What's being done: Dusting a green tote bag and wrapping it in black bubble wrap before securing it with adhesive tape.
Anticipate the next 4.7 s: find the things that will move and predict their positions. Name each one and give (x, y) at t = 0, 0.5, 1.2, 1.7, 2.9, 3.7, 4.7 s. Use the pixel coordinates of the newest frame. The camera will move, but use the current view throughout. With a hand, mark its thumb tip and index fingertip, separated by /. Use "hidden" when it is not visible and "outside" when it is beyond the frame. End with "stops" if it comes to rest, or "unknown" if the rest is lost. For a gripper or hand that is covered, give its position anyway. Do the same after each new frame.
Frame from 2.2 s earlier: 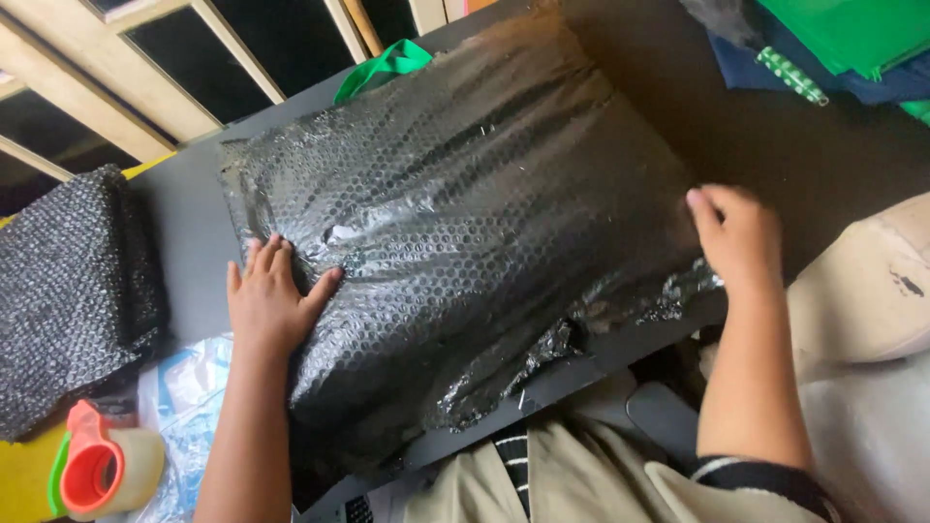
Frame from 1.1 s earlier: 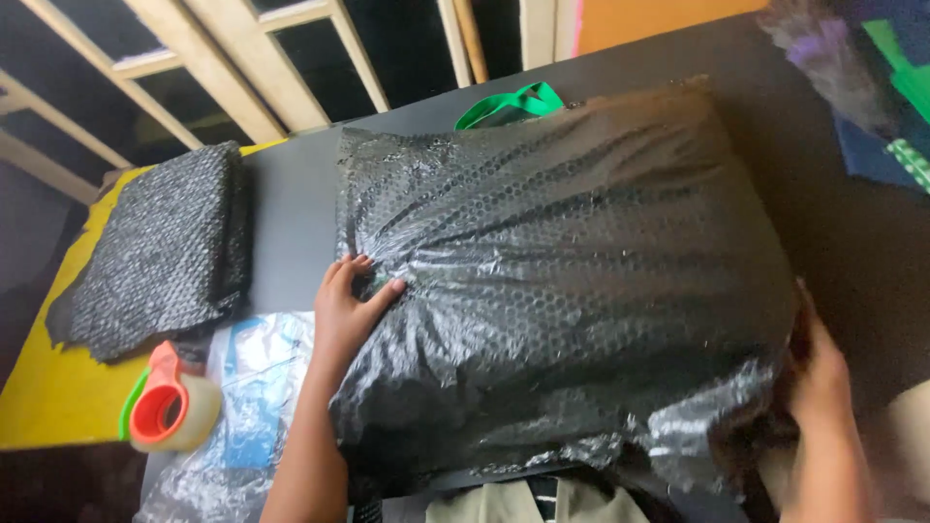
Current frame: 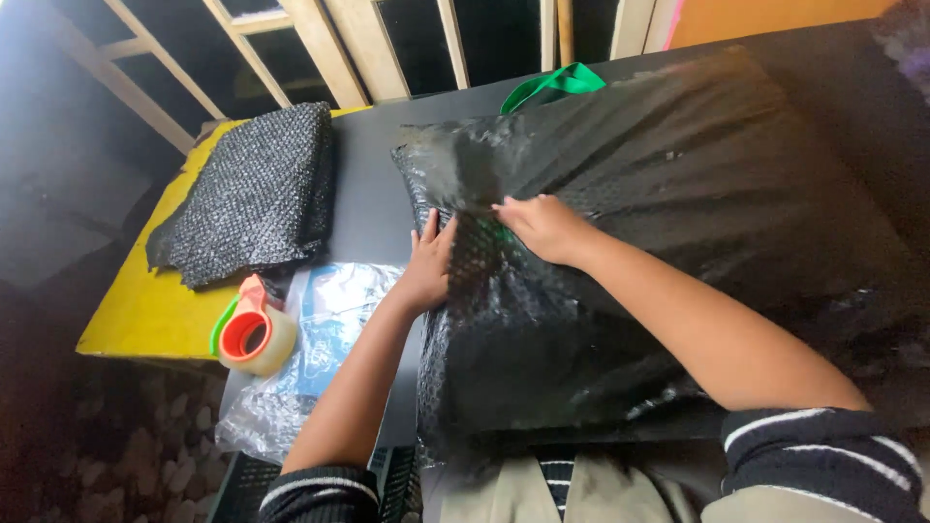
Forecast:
green tote bag in black bubble wrap: (632, 261) (631, 253) (632, 263) (596, 252) (589, 198) (592, 205) (628, 232)
left hand: (483, 269)/(464, 222) (413, 225)/(452, 211) (459, 239)/(456, 210) (479, 255)/(456, 212) (463, 176)/(439, 143) (470, 252)/(440, 223) (502, 300)/(472, 264)
right hand: (501, 214)/(493, 209) (449, 246)/(432, 237) (489, 232)/(481, 230) (840, 306)/(843, 325) (642, 274)/(705, 227) (663, 319)/(671, 283) (675, 358)/(652, 354)

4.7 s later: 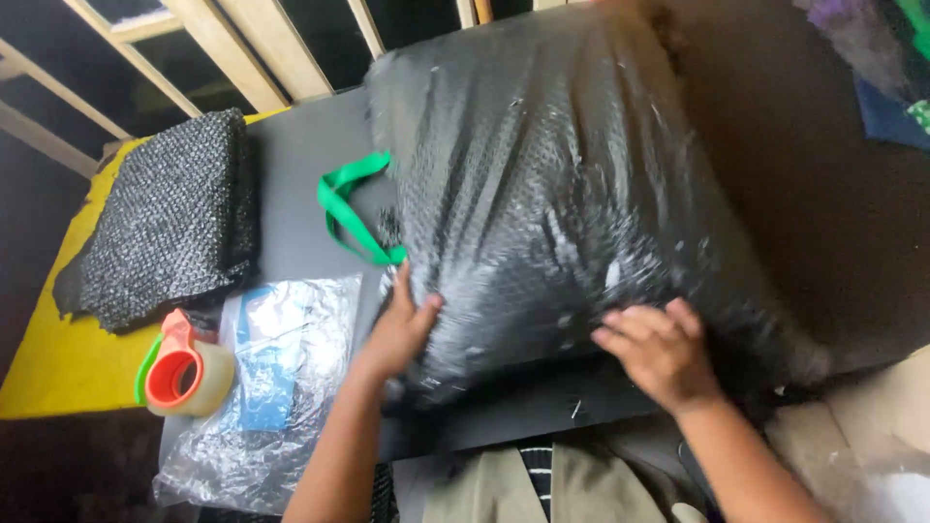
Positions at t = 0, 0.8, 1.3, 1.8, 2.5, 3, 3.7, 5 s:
green tote bag in black bubble wrap: (559, 211) (530, 203) (538, 194) (526, 201) (500, 156) (475, 157) stops
orange tape dispenser with tape roll: (186, 372) (186, 372) (186, 372) (186, 372) (186, 372) (163, 356) (240, 350) (480, 192)
left hand: (441, 299)/(409, 263) (427, 288)/(409, 241) (397, 291)/(374, 245) (386, 350)/(345, 295) (363, 279)/(326, 239) (219, 348)/(126, 344) (272, 407)/(204, 332) (490, 244)/(455, 194)
right hand: (619, 332)/(597, 331) (751, 320)/(725, 284) (679, 264)/(697, 222) (731, 206)/(741, 204) (668, 187)/(688, 167) unknown

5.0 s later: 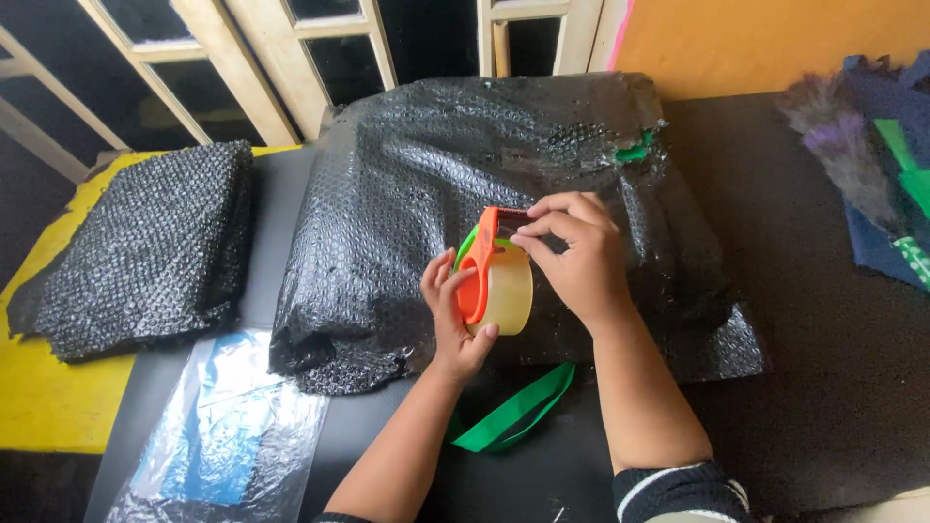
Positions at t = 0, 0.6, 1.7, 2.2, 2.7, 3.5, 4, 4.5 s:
orange tape dispenser with tape roll: (494, 276) (501, 275) (551, 332) (544, 342) (527, 334) (452, 347) (218, 327) (165, 407)
strip of clear tape: hidden hidden (626, 341) (649, 308) (607, 264) (568, 234) (736, 162) (772, 132)
left hand: (497, 329)/(467, 271) (490, 326)/(500, 305) (543, 406)/(501, 367) (531, 414)/(493, 376) (504, 399)/(483, 369) (261, 330)/(303, 310) (168, 297)/(201, 294) (209, 381)/(169, 404)
right hand: (515, 236)/(520, 231) (521, 236)/(531, 241) (650, 330)/(680, 348) (691, 282)/(722, 299) (623, 221)/(659, 223) (566, 208)/(592, 213) (765, 184)/(785, 174) (715, 208)/(798, 159)

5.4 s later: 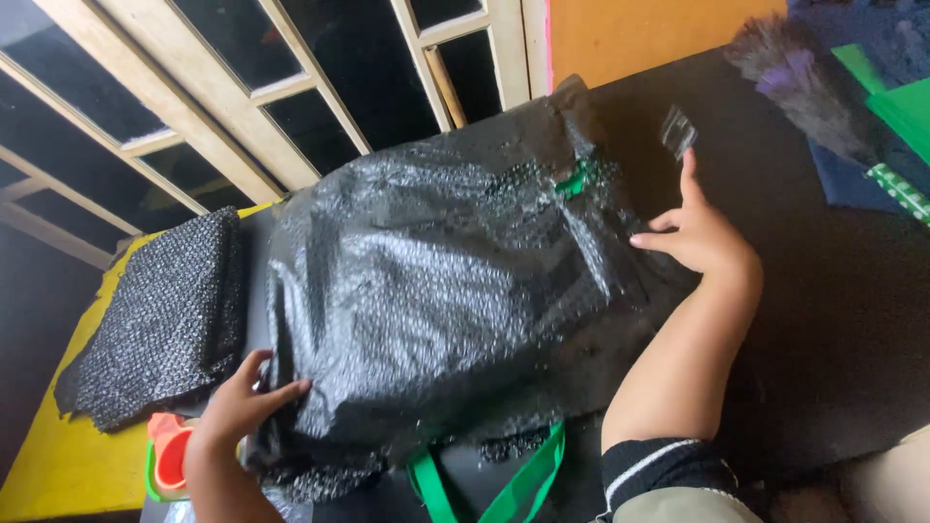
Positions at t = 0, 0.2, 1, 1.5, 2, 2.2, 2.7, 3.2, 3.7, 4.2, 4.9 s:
green tote bag in black bubble wrap: (458, 291) (454, 296) (453, 288) (453, 299) (450, 288) (451, 285) (451, 277) (448, 271) (448, 283) (444, 281) (437, 282)
strip of clear tape: (677, 132) (667, 147) (618, 121) (660, 118) (669, 127) (679, 131) (679, 157) (685, 155) (605, 167) (607, 197) (647, 174)
left hand: (310, 382)/(271, 351) (336, 352)/(283, 305) (514, 221)/(518, 199) (587, 266)/(579, 235) (608, 217)/(583, 193) (604, 213)/(565, 198) (599, 222)/(573, 203) (602, 237)/(588, 204) (611, 259)/(583, 232) stops
right hand: (637, 242)/(695, 147) (651, 233)/(697, 151) (599, 225)/(647, 135) (593, 200)/(660, 140) (597, 216)/(659, 139) (602, 203)/(674, 130) (607, 214)/(671, 163) (612, 219)/(679, 159) (608, 170)/(625, 164) (605, 195)/(622, 188) (655, 166)/(669, 169)

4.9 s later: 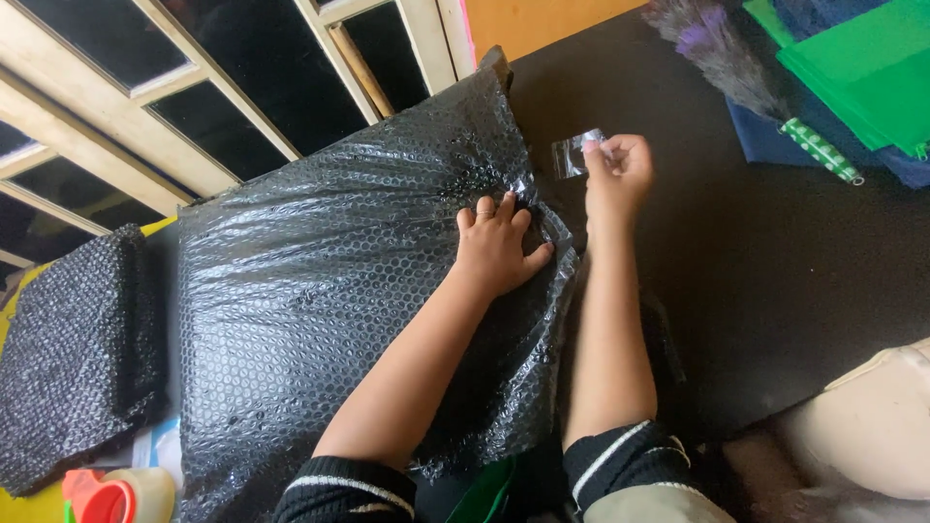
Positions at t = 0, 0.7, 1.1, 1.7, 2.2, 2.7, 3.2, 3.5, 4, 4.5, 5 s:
green tote bag in black bubble wrap: (371, 291) (373, 284) (370, 286) (372, 282) (377, 280) (384, 280) (371, 270) (371, 274) (372, 268) (377, 280) (381, 289)
orange tape dispenser with tape roll: (119, 498) (119, 498) (119, 498) (119, 498) (119, 498) (119, 498) (119, 498) (119, 498) (119, 498) (119, 498) outside
strip of clear tape: (575, 154) (531, 177) (535, 174) (530, 177) (521, 183) (494, 154) stops
left hand: (550, 248)/(522, 225) (544, 250)/(522, 224) (543, 251)/(525, 224) (553, 253)/(524, 197) (556, 250)/(521, 206) (558, 251)/(541, 198) (462, 399)/(463, 318) (324, 456)/(277, 405) (334, 449)/(320, 421) (283, 428)/(261, 420) (175, 503)/outside
right hand: (583, 145)/(597, 146) (527, 188)/(547, 172) (533, 186)/(554, 160) (540, 175)/(547, 168) (543, 190)/(534, 172) (746, 204)/(807, 145) (695, 208)/(723, 153) (477, 262)/(481, 215) (544, 316)/(545, 293) (541, 306)/(541, 279) (672, 265)/(670, 262)

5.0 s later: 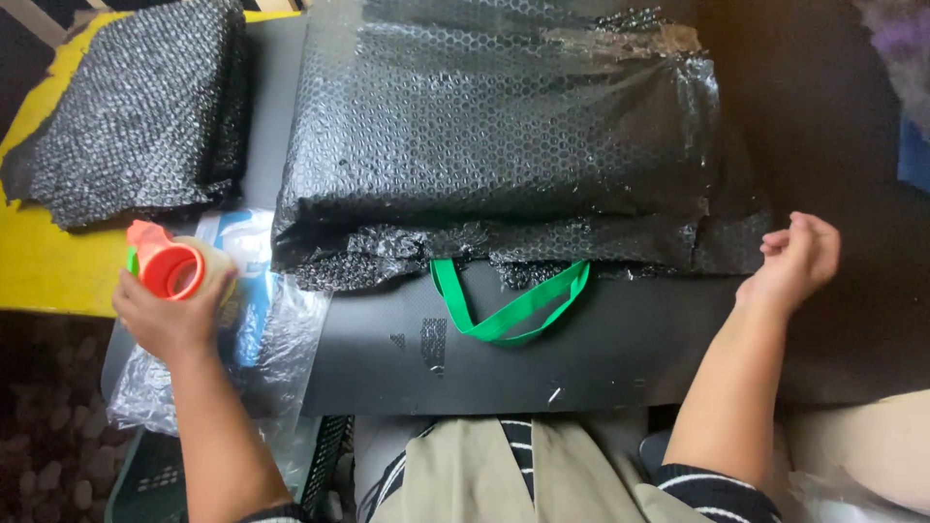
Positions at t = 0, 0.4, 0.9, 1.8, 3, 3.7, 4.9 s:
orange tape dispenser with tape roll: (177, 269) (272, 265) (569, 309) (565, 320) (567, 328) (570, 334) (566, 338)
left hand: (229, 270)/(122, 272) (304, 318)/(247, 233) (553, 371)/(551, 292) (550, 370)/(553, 348) (564, 400)/(536, 359) (562, 389)/(538, 367) (553, 390)/(531, 369)
right hand: (798, 222)/(796, 220) (788, 224)/(786, 223) (755, 218)/(754, 217) (613, 281)/(623, 260) (625, 321)/(651, 337) (682, 264)/(709, 273) (616, 272)/(633, 287)

